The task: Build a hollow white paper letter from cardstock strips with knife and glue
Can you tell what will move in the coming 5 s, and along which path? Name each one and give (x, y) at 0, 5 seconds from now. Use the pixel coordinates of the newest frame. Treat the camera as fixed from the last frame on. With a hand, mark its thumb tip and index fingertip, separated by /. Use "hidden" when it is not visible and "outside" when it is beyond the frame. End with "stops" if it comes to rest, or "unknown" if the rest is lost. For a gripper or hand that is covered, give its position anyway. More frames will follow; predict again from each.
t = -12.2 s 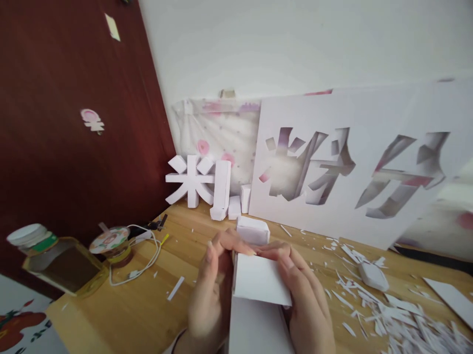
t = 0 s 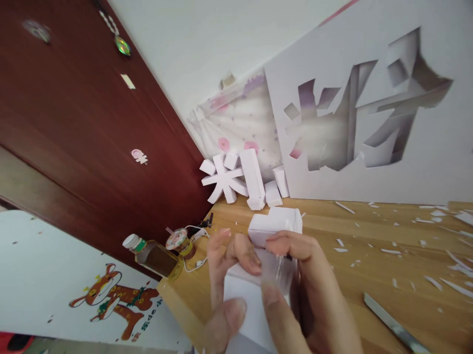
hollow white paper letter: (259, 295) (289, 299)
left hand: (243, 311)/(222, 232) (278, 263)/(279, 228)
right hand: (266, 276)/(265, 251) (309, 264)/(316, 258)

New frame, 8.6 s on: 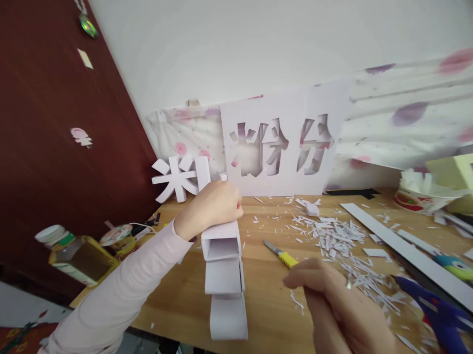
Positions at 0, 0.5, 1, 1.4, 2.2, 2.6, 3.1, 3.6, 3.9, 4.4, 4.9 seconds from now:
hollow white paper letter: (224, 270) (222, 269) (221, 266) (219, 268) (214, 266) (219, 267) (222, 269) (227, 273) (225, 271) (225, 253) (221, 229)
left hand: (236, 204)/(230, 217) (237, 208)/(239, 206) (237, 214)/(234, 206) (235, 214)/(231, 207) (226, 213)/(220, 210) (232, 215)/(227, 210) (238, 216)/(232, 211) (249, 195)/(246, 187) (234, 175)/(241, 166) (228, 190)/(230, 180) (231, 172)/(228, 166)
right hand: (305, 274)/(286, 288) (303, 277)/(287, 291) (261, 266)/(262, 277) (248, 277)/(251, 278) (241, 287)/(244, 285) (241, 286)/(243, 284) (240, 287)/(243, 284) (232, 221)/(238, 208) (222, 216)/(227, 199) (224, 207)/(225, 196) (224, 184)/(226, 176)

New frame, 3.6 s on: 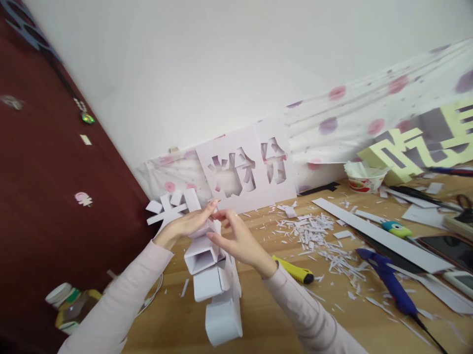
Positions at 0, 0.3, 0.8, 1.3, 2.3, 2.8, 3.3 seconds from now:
hollow white paper letter: (216, 276) (213, 274) (209, 259) (207, 244) (212, 228) (222, 220) (207, 224)
left hand: (222, 212)/(223, 207) (208, 200)/(215, 191) (205, 212)/(206, 204) (208, 198)/(206, 194) (206, 191)/(206, 189) (208, 194)/(207, 192) (203, 215)/(201, 208)
right hand: (212, 234)/(214, 223) (204, 232)/(205, 218) (206, 226)/(205, 217) (205, 208)/(206, 201) (211, 194)/(214, 197) (218, 195)/(219, 197) (216, 216)/(214, 215)

